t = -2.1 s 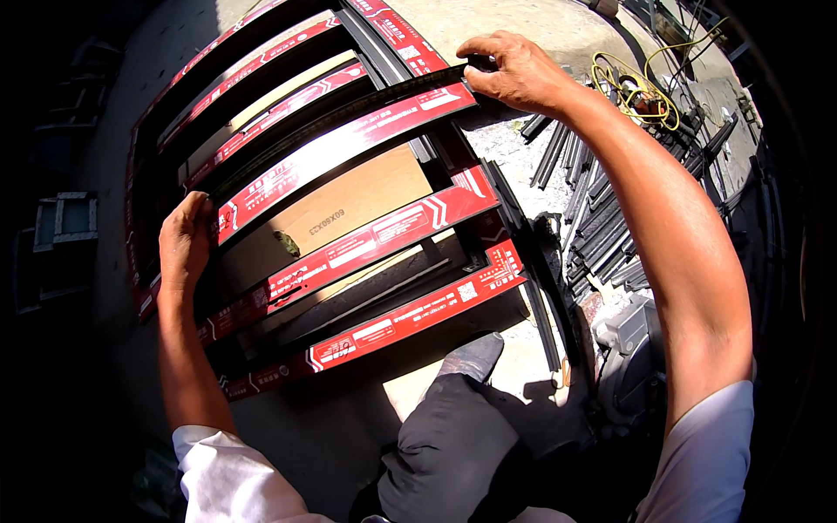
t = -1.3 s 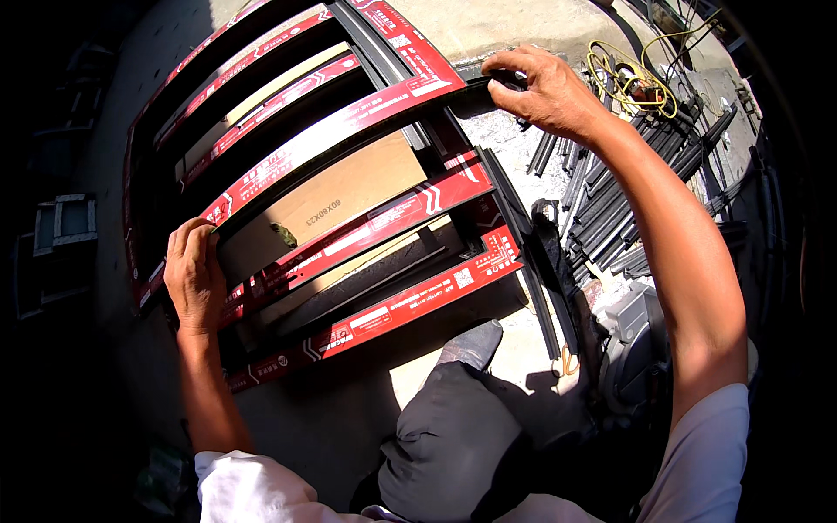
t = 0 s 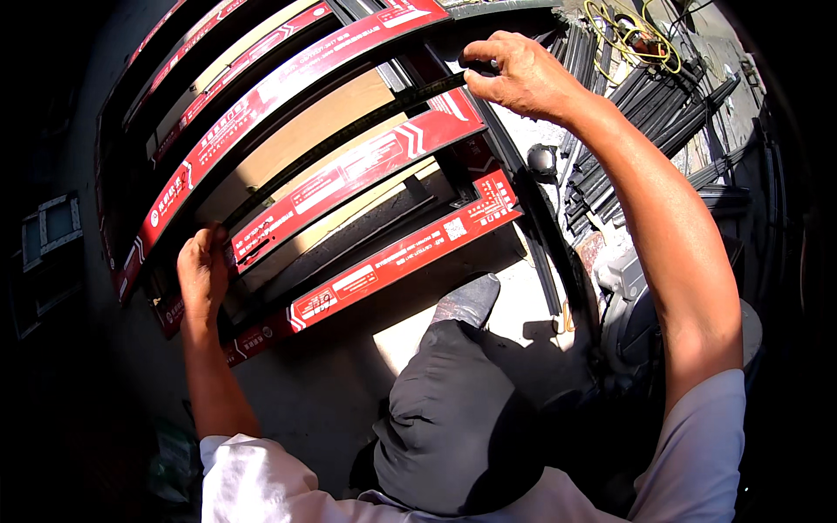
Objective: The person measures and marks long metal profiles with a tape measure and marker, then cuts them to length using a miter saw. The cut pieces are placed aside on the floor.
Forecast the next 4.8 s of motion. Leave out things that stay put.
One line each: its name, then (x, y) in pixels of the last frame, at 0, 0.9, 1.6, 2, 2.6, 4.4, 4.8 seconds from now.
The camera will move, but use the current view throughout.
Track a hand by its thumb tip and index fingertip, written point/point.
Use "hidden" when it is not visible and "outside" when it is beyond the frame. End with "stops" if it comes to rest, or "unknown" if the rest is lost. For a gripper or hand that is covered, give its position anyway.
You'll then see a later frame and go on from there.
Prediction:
black tape measure with green blade: (481, 67) (586, 213) (650, 432) (643, 459) (611, 407) (578, 406) (578, 406)
long black metal profile with red film: hidden hidden (653, 411) (653, 411) (653, 411) (645, 384) (644, 380)
left hand: (218, 231)/(217, 231) (251, 242)/(253, 237) (589, 280)/(592, 265) (641, 362)/(643, 356) (612, 377)/(606, 369) (596, 331)/(586, 321) (589, 330)/(580, 317)
right hand: (472, 73)/(469, 56) (596, 231)/(599, 209) (641, 427)/(647, 417) (628, 438)/(631, 430) (608, 410)/(608, 403) (649, 373)/(642, 369) (649, 370)/(644, 367)

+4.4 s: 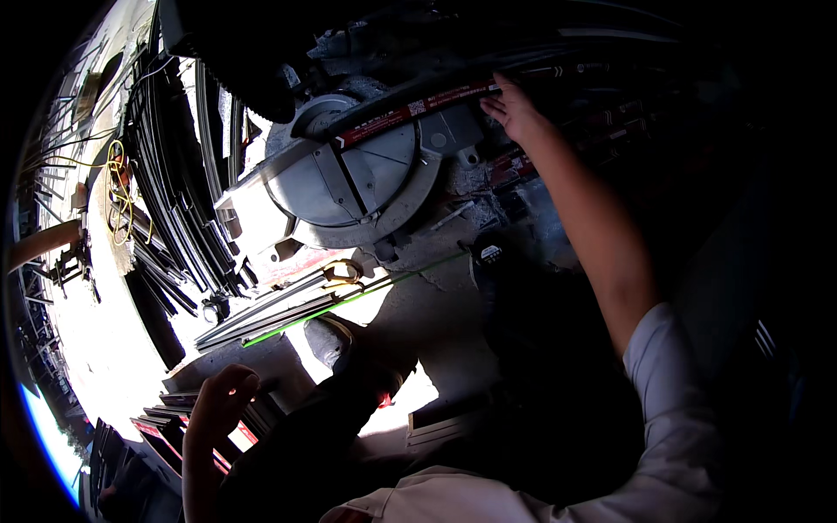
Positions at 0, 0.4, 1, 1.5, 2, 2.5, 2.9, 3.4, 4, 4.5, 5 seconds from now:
long black metal profile with red film: (504, 86) (502, 83) (531, 119) (532, 141) (574, 127) (572, 131) (541, 133) (517, 155) (512, 153) (512, 156) (506, 160)
left hand: (255, 380)/(254, 381) (264, 375)/(262, 372) (340, 233)/(365, 243) (380, 214)/(406, 218) (372, 220)/(396, 228) (371, 226)/(395, 229) (380, 225)/(404, 225) (400, 231)/(415, 229) (373, 227)/(413, 230) stops
right hand: (492, 71)/(492, 78) (491, 69)/(494, 70) (536, 102)/(534, 101) (554, 121)/(551, 121) (491, 177)/(503, 130) (481, 194)/(490, 149) (492, 186)/(495, 142) (509, 180)/(503, 137) (510, 178)/(503, 138) (511, 178)/(505, 141) (499, 182)/(488, 147)

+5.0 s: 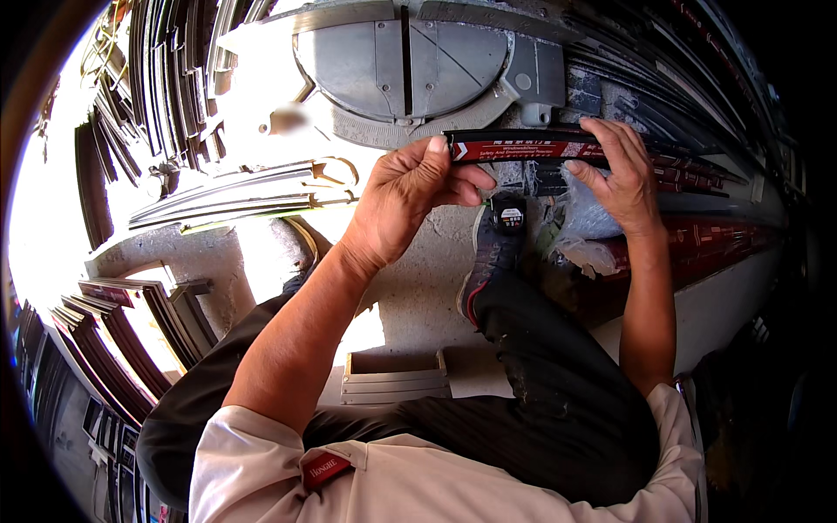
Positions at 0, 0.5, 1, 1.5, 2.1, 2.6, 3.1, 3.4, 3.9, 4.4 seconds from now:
long black metal profile with red film: (641, 156) (638, 154) (636, 155) (635, 154) (633, 154) (635, 155) (626, 150) (624, 142) (566, 89) (520, 79)
left hand: (441, 137)/(476, 160) (436, 137)/(475, 164) (439, 138)/(475, 165) (440, 140)/(479, 166) (439, 140)/(480, 168) (434, 136)/(478, 163) (471, 128)/(467, 161) (424, 109)/(429, 140) (190, 100)/(203, 108) (138, 138)/(146, 147)
right hand: (573, 157)/(585, 121) (582, 140)/(583, 132) (584, 139)/(583, 135) (585, 137)/(585, 133) (583, 138)/(584, 134) (581, 138)/(581, 133) (566, 140)/(570, 134) (566, 148)/(578, 112) (604, 113)/(611, 90) (595, 109)/(602, 89)

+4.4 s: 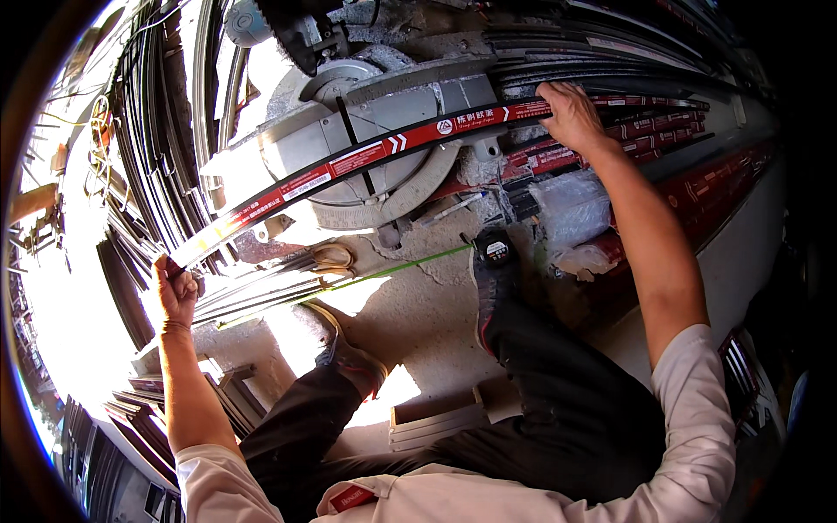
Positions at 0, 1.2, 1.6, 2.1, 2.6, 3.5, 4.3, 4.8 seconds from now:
long black metal profile with red film: (458, 123) (441, 121) (436, 124) (428, 126) (420, 129) (415, 132) (404, 134) (403, 135)
left hand: (160, 255)/(169, 262) (157, 250)/(168, 259) (165, 252)/(174, 259) (169, 248)/(177, 261) (165, 251)/(176, 263) (161, 253)/(171, 265) (167, 257)/(160, 265) (226, 205)/(219, 216)
right hand: (544, 116)/(542, 94) (520, 116)/(516, 91) (511, 120)/(509, 94) (500, 90)/(512, 97) (491, 94)/(502, 85) (444, 115)/(449, 109) stops

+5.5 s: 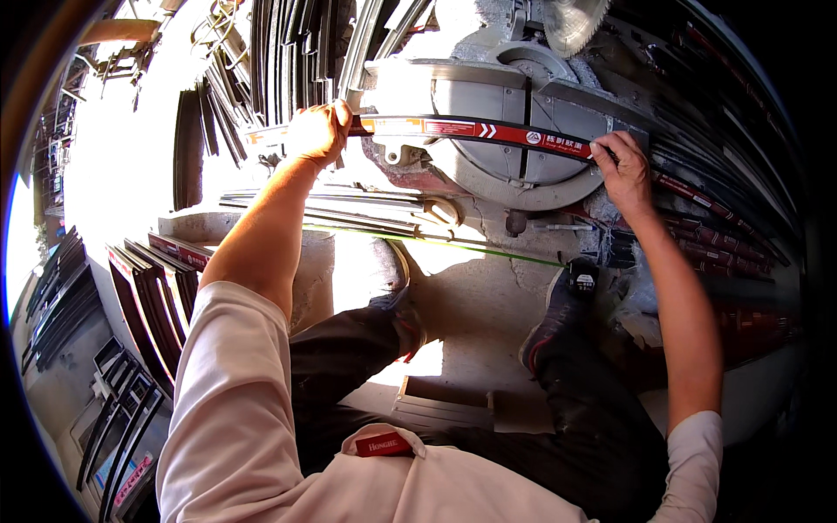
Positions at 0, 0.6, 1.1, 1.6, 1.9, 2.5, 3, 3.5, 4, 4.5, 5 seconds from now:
long black metal profile with red film: (562, 144) (547, 146) (547, 147) (546, 146) (548, 147) (548, 147) (548, 147) (550, 146) (554, 147) (539, 148) (535, 145)
left hand: (347, 109)/(337, 117) (343, 133)/(343, 106) (334, 146)/(333, 122) (333, 143)/(331, 126) (336, 141)/(330, 129) (336, 141)/(330, 127) (340, 136)/(331, 134) (346, 140)/(339, 129) (323, 141)/(315, 109) (265, 143)/(252, 147) (267, 140)/(260, 142)
right hand: (595, 145)/(599, 144) (582, 147)/(587, 146) (582, 148)/(587, 145) (581, 162)/(582, 137) (587, 164)/(583, 137) (593, 167)/(589, 135) (597, 169)/(588, 133) (597, 168)/(588, 130) (600, 165)/(592, 130) (608, 168)/(599, 130) (616, 170)/(604, 130)

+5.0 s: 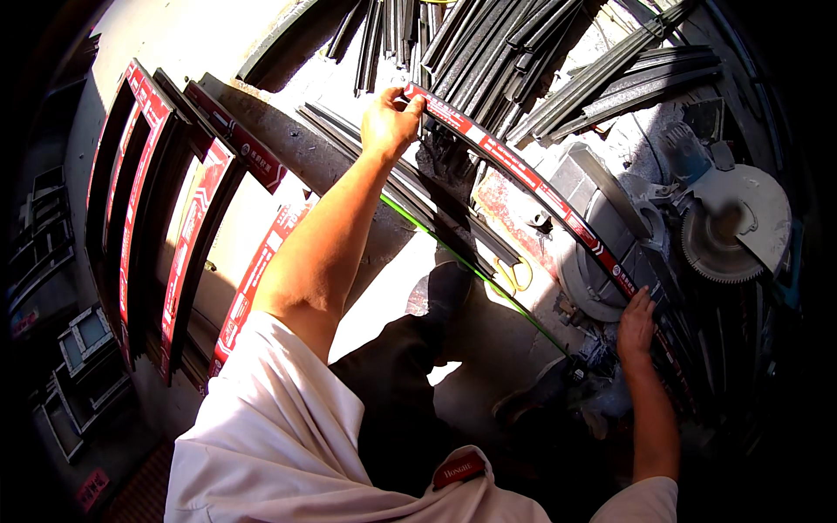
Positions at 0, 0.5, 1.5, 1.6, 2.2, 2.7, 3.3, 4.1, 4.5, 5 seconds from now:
long black metal profile with red film: (625, 281) (625, 283) (601, 278) (600, 277) (611, 288) (614, 293) (604, 294) (602, 290) (598, 287) (624, 280)
left hand: (422, 99)/(405, 92) (422, 100)/(405, 93) (433, 139)/(433, 144) (432, 141)/(433, 147) (469, 143)/(446, 125) (474, 154)/(442, 114) (467, 158)/(437, 115) (464, 159)/(438, 118) (455, 155)/(434, 121) (389, 94)/(378, 80)
right hand: (637, 312)/(647, 285) (636, 311)/(645, 285) (567, 256)/(580, 244) (567, 258)/(580, 247) (610, 288)/(624, 270) (613, 295)/(629, 275) (603, 295)/(624, 268) (599, 296)/(620, 268) (583, 286)/(607, 266) (561, 218)/(564, 213)

